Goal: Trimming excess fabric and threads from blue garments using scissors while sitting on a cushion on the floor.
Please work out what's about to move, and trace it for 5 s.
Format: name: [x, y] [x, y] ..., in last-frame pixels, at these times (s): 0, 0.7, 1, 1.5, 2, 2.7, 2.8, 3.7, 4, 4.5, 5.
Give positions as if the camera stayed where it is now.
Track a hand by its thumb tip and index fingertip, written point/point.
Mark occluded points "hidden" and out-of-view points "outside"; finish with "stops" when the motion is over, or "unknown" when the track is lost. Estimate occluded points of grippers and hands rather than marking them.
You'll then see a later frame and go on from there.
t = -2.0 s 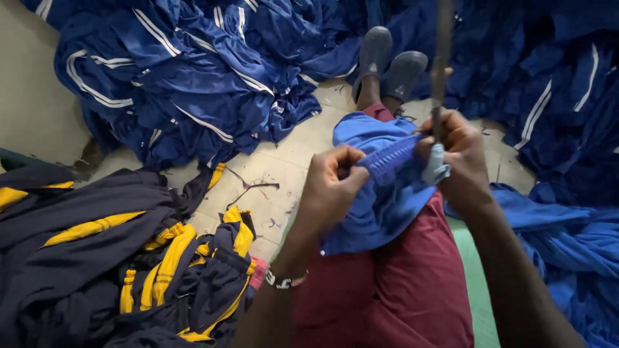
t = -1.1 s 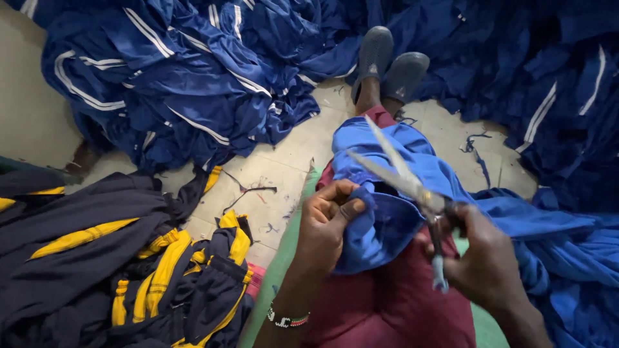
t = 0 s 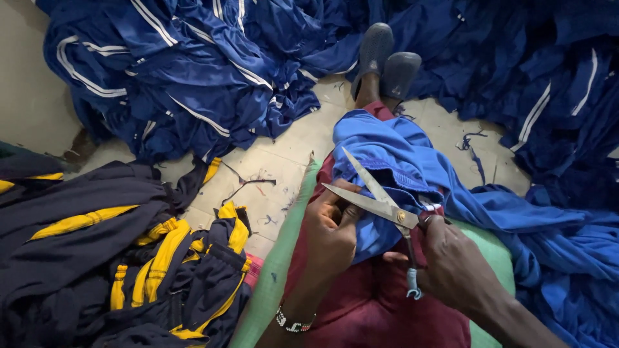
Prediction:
large metal scissors with cloth-wrapped handle: [400, 217] [405, 135] [443, 130] [453, 141] [405, 221] [419, 202] [428, 176] hidden hidden [424, 131] [386, 152]
bright blue track pants with white stripes: [392, 174] [380, 173] [380, 168] [384, 166] [394, 178] [389, 175] [385, 177] [469, 205] [451, 192] [414, 180] [427, 188]
left hand: [360, 203]/[364, 199] [355, 197]/[358, 181] [386, 199]/[385, 180] [405, 200]/[399, 192] [371, 206]/[368, 195] [377, 215]/[375, 209] [407, 245]/[408, 242] [442, 226]/[444, 184] [370, 153]/[371, 156] [399, 187]/[401, 179] [344, 204]/[332, 162]
right hand: [389, 259]/[424, 243] [380, 194]/[392, 187] [388, 193]/[408, 183] [395, 191]/[415, 178] [391, 287]/[430, 247] [398, 243]/[405, 228] [405, 222]/[413, 221] [534, 265]/[530, 244] [552, 260]/[556, 243] [391, 187]/[416, 175] [364, 196]/[385, 192]

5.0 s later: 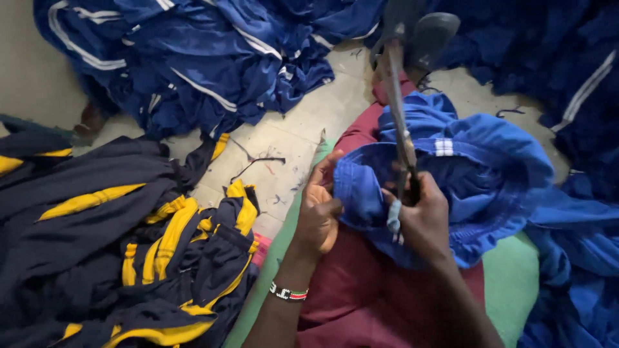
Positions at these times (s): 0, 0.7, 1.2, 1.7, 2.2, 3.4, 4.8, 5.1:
large metal scissors with cloth-wrapped handle: [404, 140] [387, 116] [415, 116] [426, 186] [388, 255] [371, 220] [367, 229] [361, 234]
bright blue track pants with white stripes: [450, 179] [437, 174] [443, 176] [436, 181] [428, 189] [424, 183] stops
left hand: [351, 202]/[340, 152] [341, 178]/[342, 159] [359, 169]/[363, 144] [350, 147]/[353, 148] [276, 141]/[278, 145] [323, 150]/[332, 146] [318, 161]/[323, 162] [317, 159]/[322, 160]
right hand: [376, 191]/[401, 187] [363, 163]/[380, 156] [374, 171]/[391, 163] [420, 227]/[411, 244] [427, 315]/[396, 307] [388, 253]/[375, 273] [389, 278]/[393, 304] [389, 269]/[380, 288]

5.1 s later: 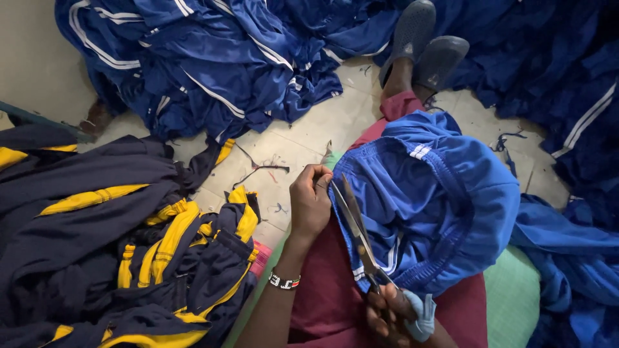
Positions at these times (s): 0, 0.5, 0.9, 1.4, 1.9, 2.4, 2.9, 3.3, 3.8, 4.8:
large metal scissors with cloth-wrapped handle: [364, 251] [352, 251] [357, 257] [355, 250] [355, 253] [353, 248] [374, 235] [436, 183] [394, 184] [376, 232]
left hand: [326, 174]/[330, 175] [328, 173]/[331, 177] [324, 174]/[328, 176] [326, 178]/[331, 180] [324, 175]/[328, 179] [314, 176]/[320, 179] [291, 157]/[294, 159] [265, 139]/[265, 139] [338, 153]/[337, 142] [343, 149]/[345, 156]
right hand: [391, 288]/[382, 308] [378, 283]/[368, 299] [377, 303]/[377, 316] [383, 286]/[373, 302] [384, 290]/[373, 309] [364, 299]/[365, 305] [377, 289]/[383, 303] [413, 236]/[434, 239] [377, 238]/[408, 234] [405, 267]/[393, 289]

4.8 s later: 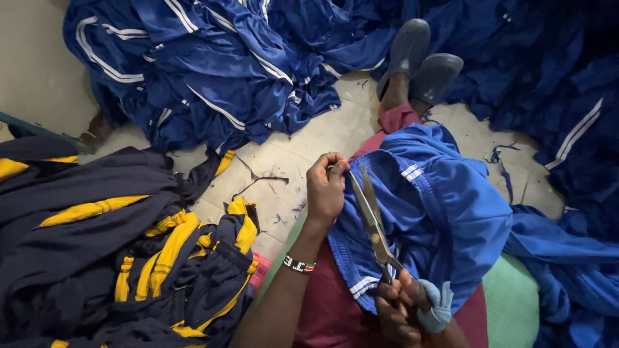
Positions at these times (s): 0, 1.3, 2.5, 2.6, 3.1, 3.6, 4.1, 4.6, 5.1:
large metal scissors with cloth-wrapped handle: [377, 241] [361, 241] [372, 246] [366, 245] [359, 243] [395, 175] [459, 103] [452, 253] [406, 153]
bright blue track pants with white stripes: [424, 213] [424, 214] [427, 216] [427, 218] [428, 218] [421, 215] [410, 227] [420, 203] [433, 203]
left hand: [344, 160]/[347, 166] [334, 164]/[339, 166] [346, 167]/[350, 169] [346, 168]/[350, 170] [341, 170]/[344, 169] [296, 163]/[298, 188] [321, 227]/[316, 225] [343, 143]/[337, 145] [376, 202]/[375, 178]
right hand: [406, 275]/[394, 297] [379, 276]/[374, 300] [384, 285]/[377, 302] [383, 282]/[374, 302] [361, 280]/[364, 299] [373, 231]/[398, 227] [473, 155]/[480, 151] [403, 295]/[420, 279] [365, 191]/[388, 186]

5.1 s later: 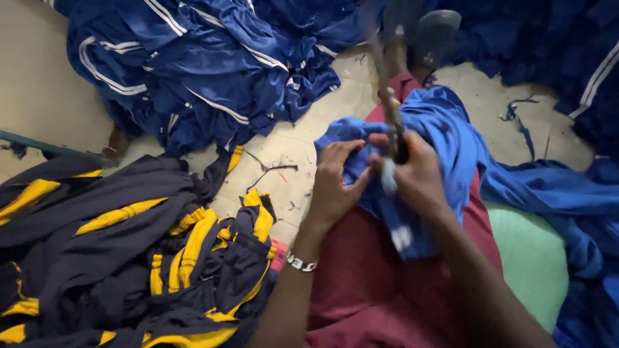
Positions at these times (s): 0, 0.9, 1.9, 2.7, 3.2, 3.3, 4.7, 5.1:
large metal scissors with cloth-wrapped handle: [392, 114] [435, 150] [397, 245] [393, 248] [394, 250] [394, 249] [375, 240] [385, 231]
bright blue track pants with white stripes: [421, 159] [410, 148] [414, 164] [414, 166] [409, 165] stops
left hand: [369, 168]/[365, 144] [364, 158]/[366, 158] [343, 169]/[348, 172] [343, 175]/[346, 177] [344, 181]/[342, 157] [344, 176]/[345, 168] [326, 174]/[332, 172] [318, 159]/[319, 151]
right hand: [356, 158]/[379, 150] [397, 207]/[421, 203] [404, 284]/[403, 315] [410, 291]/[409, 312] [418, 300]/[422, 303] [417, 302]/[420, 307] [395, 281]/[400, 291] [392, 274]/[391, 284]

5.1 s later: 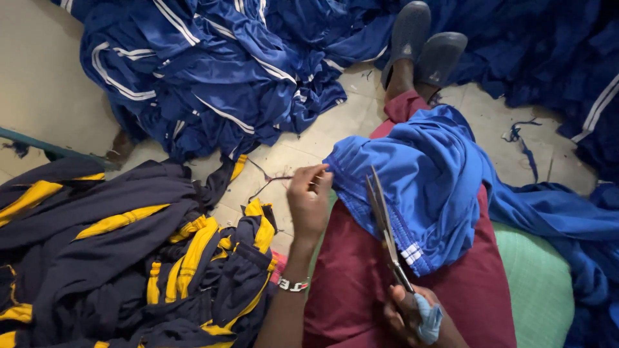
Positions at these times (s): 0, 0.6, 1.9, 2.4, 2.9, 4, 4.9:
large metal scissors with cloth-wrapped handle: [391, 247] [391, 250] [394, 262] [384, 260] [369, 256] [412, 255] [388, 260]
bright blue track pants with white stripes: [414, 184] [414, 185] [405, 187] [410, 187] [401, 189] [414, 187] [414, 189]
left hand: [328, 173]/[329, 165] [333, 168]/[338, 170] [317, 190]/[316, 172] [332, 188]/[335, 188] [314, 195]/[316, 193] [362, 191]/[382, 183] [345, 194]/[349, 196]
right hand: [397, 292]/[395, 302] [392, 289]/[394, 299] [396, 303]/[400, 315] [390, 305]/[400, 318] [388, 301]/[397, 314] [426, 297]/[421, 312] [402, 310]/[398, 319]

